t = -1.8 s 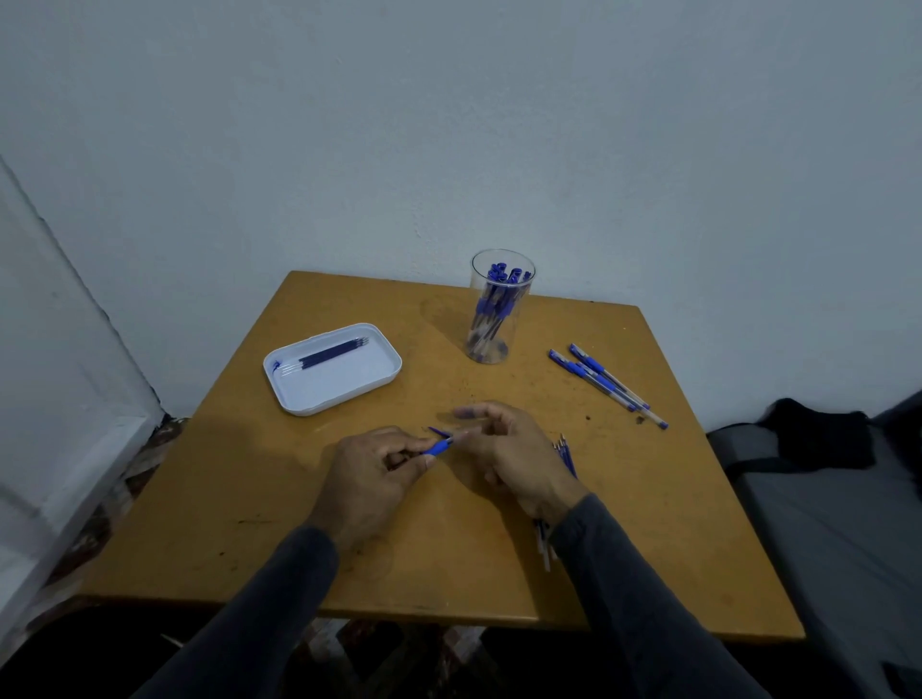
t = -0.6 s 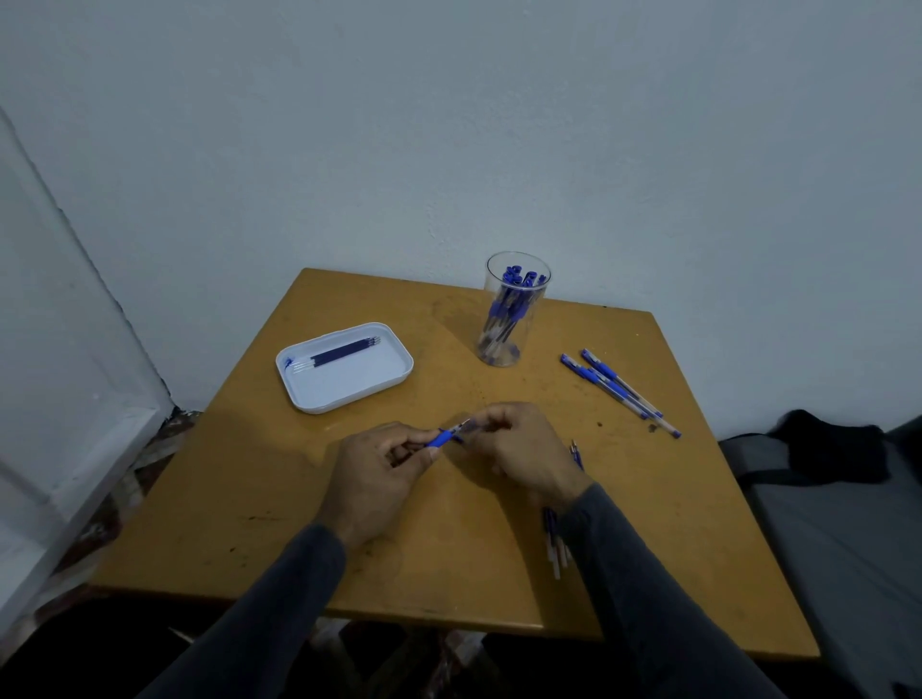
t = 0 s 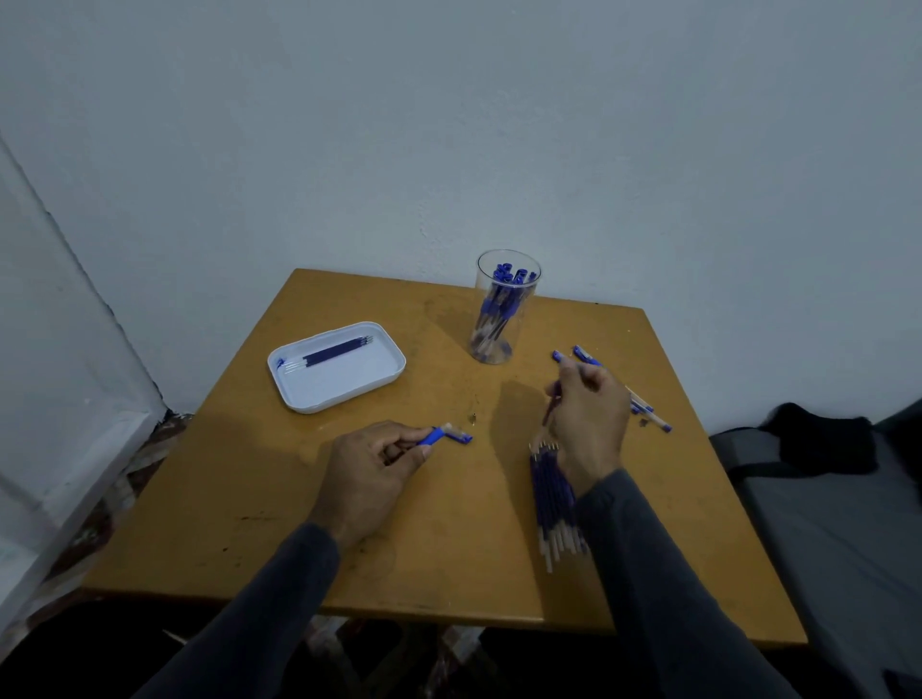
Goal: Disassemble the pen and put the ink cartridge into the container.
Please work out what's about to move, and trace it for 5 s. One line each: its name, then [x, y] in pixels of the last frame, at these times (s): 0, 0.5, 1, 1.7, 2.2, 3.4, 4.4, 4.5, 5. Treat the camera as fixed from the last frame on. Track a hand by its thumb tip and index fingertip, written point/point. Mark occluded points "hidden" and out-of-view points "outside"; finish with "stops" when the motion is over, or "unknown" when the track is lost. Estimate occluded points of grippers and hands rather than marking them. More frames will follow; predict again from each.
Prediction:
blue gel pen: [431, 438] [454, 437] [459, 437] [280, 375] [242, 380] [329, 396] [461, 435] [461, 434] [447, 423]
blue ink cartridge: [549, 409] [583, 455] hidden hidden hidden hidden hidden hidden hidden
blue ink cartridge: hidden hidden hidden hidden [316, 365] [373, 384] [512, 397] [505, 399] [464, 405]
left hand: [426, 450]/[431, 428] [449, 446]/[453, 427] [455, 448]/[457, 426] [273, 383]/[275, 370] [238, 390]/[237, 374] [327, 406]/[324, 389] [456, 446]/[462, 426] [455, 446]/[462, 424] [440, 436]/[444, 412]
right hand: [569, 362]/[557, 369] [577, 438]/[582, 441] [578, 445]/[575, 446] [371, 358]/[360, 350] [326, 355]/[320, 358] [379, 373]/[355, 367] [482, 407]/[476, 423] [500, 397]/[492, 415] [495, 410]/[486, 405]

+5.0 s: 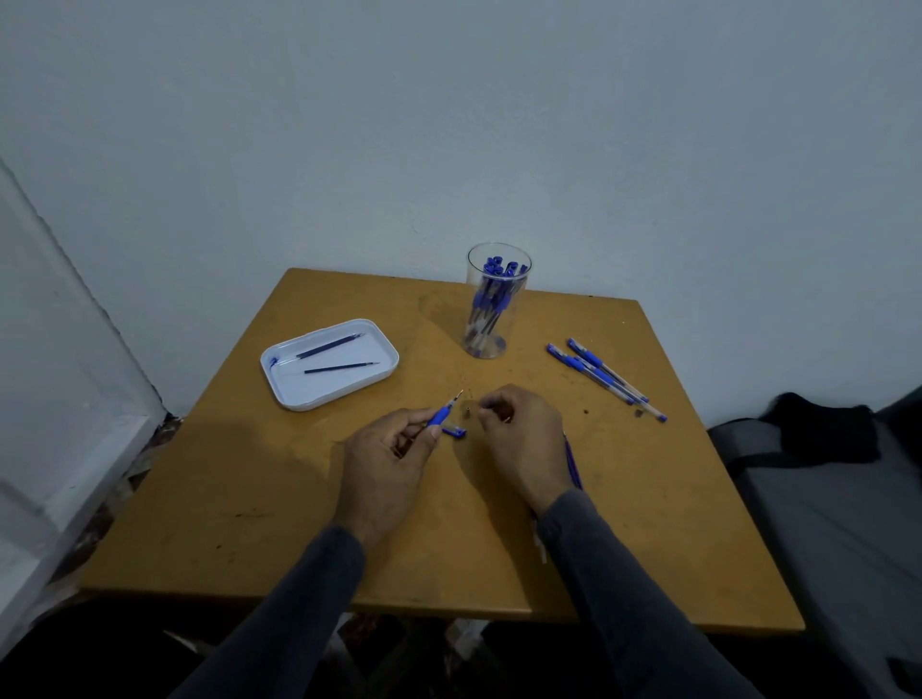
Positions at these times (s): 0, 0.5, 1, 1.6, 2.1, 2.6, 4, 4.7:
blue gel pen: [439, 417] [446, 422] [450, 427] [452, 434] [457, 436] [456, 437] [448, 422] [444, 426]
blue pen cap: [454, 432] [454, 432] [454, 432] hidden hidden hidden [475, 400] [468, 407]
left hand: [432, 429]/[436, 406] [439, 433]/[442, 411] [443, 438]/[448, 417] [447, 444]/[454, 423] [449, 447]/[457, 424] [449, 447]/[457, 423] [436, 437]/[441, 410] [433, 440]/[442, 413]
right hand: [488, 403]/[479, 398] [477, 401]/[471, 399] [482, 399]/[475, 396] [466, 409]/[467, 415] [471, 402]/[484, 442] [466, 411]/[480, 433] [478, 397]/[471, 382] [460, 412]/[459, 383]

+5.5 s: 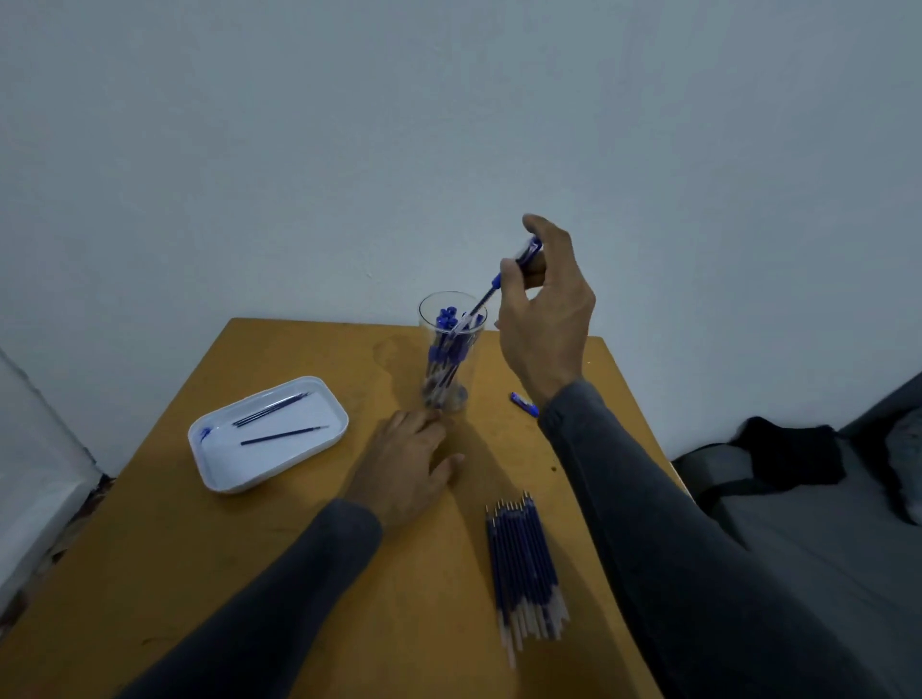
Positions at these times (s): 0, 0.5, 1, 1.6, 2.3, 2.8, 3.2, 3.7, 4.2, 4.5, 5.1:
blue gel pen: [493, 287] [461, 307] [459, 329] [460, 334] [460, 334] [460, 334] hidden hidden hidden hidden hidden
blue pen cap: [527, 252] [473, 284] [466, 307] [467, 308] [467, 308] [467, 308] hidden hidden hidden hidden hidden
blue gel pen: [534, 412] hidden hidden [544, 413] [502, 423] [390, 513] [377, 531] [377, 536] [374, 534] [374, 535] [381, 541]
blue pen cap: [519, 401] [519, 401] [519, 401] [519, 401] [472, 399] [412, 465] [404, 499] [407, 504] [422, 489] [399, 492] [405, 483]
left hand: [461, 448]/[453, 414] [462, 452]/[456, 425] [463, 451]/[455, 425] [489, 454]/[489, 431] [464, 446]/[467, 430] [376, 490]/[399, 500] [379, 520]/[385, 522] [376, 527]/[384, 536] [375, 529]/[385, 525] [376, 531]/[385, 524] [383, 542]/[389, 533]
right hand: [515, 259]/[528, 222] [471, 281]/[466, 264] [483, 295]/[476, 296] [554, 420]/[553, 409] [510, 424]/[511, 409] [378, 516]/[402, 451] [388, 509]/[389, 505] [397, 507]/[392, 508] [419, 487]/[410, 494] [417, 483]/[417, 490] [393, 494]/[411, 527]

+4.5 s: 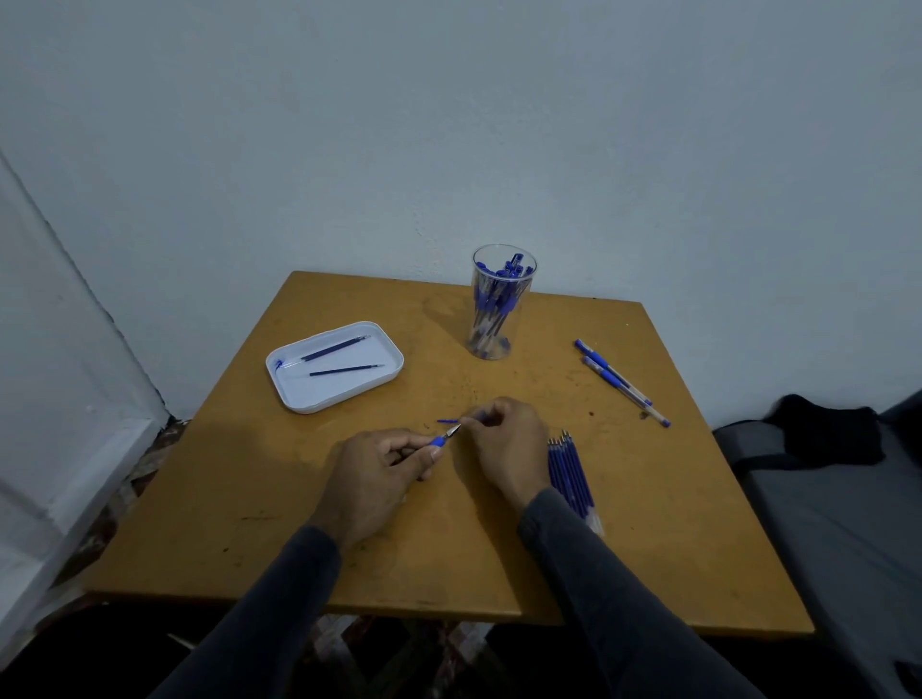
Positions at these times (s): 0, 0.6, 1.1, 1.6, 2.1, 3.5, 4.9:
blue gel pen: [436, 442] [442, 449] [441, 447] [441, 445] [428, 431] [465, 428] [473, 411]
blue ink cartridge: hidden hidden hidden hidden [441, 417] [580, 426] hidden
left hand: [434, 446]/[442, 441] [440, 456]/[445, 449] [438, 450]/[444, 447] [439, 449]/[445, 447] [425, 437]/[430, 432] [464, 434]/[466, 415] [474, 416]/[473, 395]
right hand: [468, 414]/[467, 420] [449, 417]/[462, 449] [454, 422]/[462, 444] [454, 439]/[446, 406] [470, 423]/[466, 424] [583, 393]/[578, 398] [547, 415]/[546, 411]

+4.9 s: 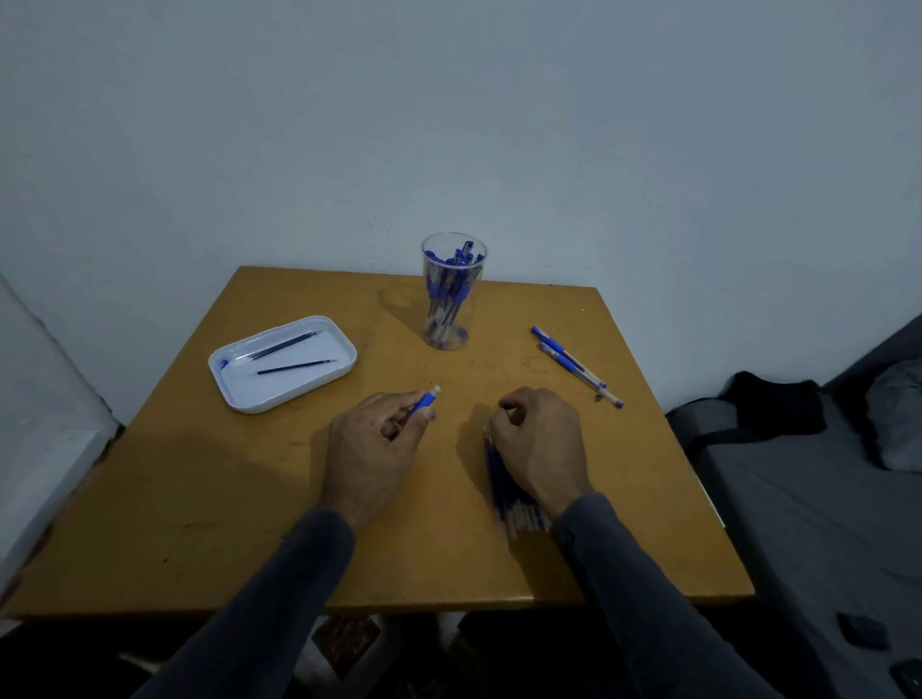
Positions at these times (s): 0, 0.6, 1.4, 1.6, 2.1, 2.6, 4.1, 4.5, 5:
blue ink cartridge: [294, 366] [294, 366] [290, 307] [351, 340] [465, 372] [481, 374] hidden hidden hidden
blue gel pen: [424, 402] [199, 382] [220, 391] [289, 391] [400, 415] [406, 427] [404, 425] [408, 429] [410, 431]
metal pen tip: hidden hidden hidden [411, 437] [411, 437] hidden [428, 408] [432, 409] [425, 420]
left hand: [425, 407]/[424, 385] [197, 382]/[197, 374] [223, 396]/[217, 379] [288, 399]/[285, 382] [400, 423]/[403, 404] [407, 434]/[410, 414] [399, 433]/[401, 410] [404, 437]/[407, 415] [408, 441]/[410, 419]
right hand: [500, 402]/[500, 398] [293, 349]/[287, 347] [298, 312]/[280, 302] [359, 338]/[336, 334] [454, 377]/[445, 387] [463, 377]/[459, 390] [429, 412]/[420, 414] [441, 406]/[431, 408] [423, 406]/[426, 416]

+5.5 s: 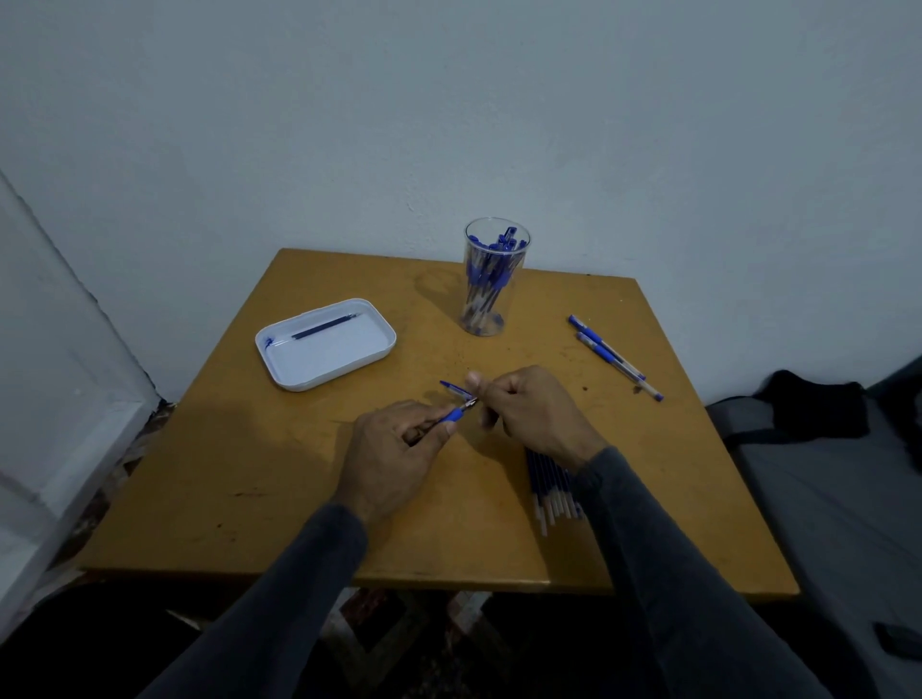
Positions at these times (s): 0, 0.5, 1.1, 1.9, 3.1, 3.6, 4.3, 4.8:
blue gel pen: [454, 415] [448, 412] [420, 388] [447, 404] [463, 390] [546, 196] [495, 255] hidden
blue pen cap: [454, 388] [454, 388] [454, 388] [484, 372] [492, 365] [589, 161] hidden hidden
metal pen tip: [470, 404] [462, 402] [434, 367] [467, 388] hidden hidden hidden hidden
left hand: [451, 423]/[454, 400] [448, 421]/[449, 396] [419, 399]/[414, 373] [444, 419]/[442, 393] [446, 413]/[445, 386] [495, 369]/[488, 337] [500, 367]/[492, 345] [498, 368]/[492, 346]
right hand: [466, 377]/[482, 419] [455, 386]/[464, 409] [479, 376]/[482, 373] [489, 366]/[488, 357] [474, 372]/[485, 356] [567, 177]/[584, 157] [497, 212]/[506, 209] [600, 331]/[600, 327]

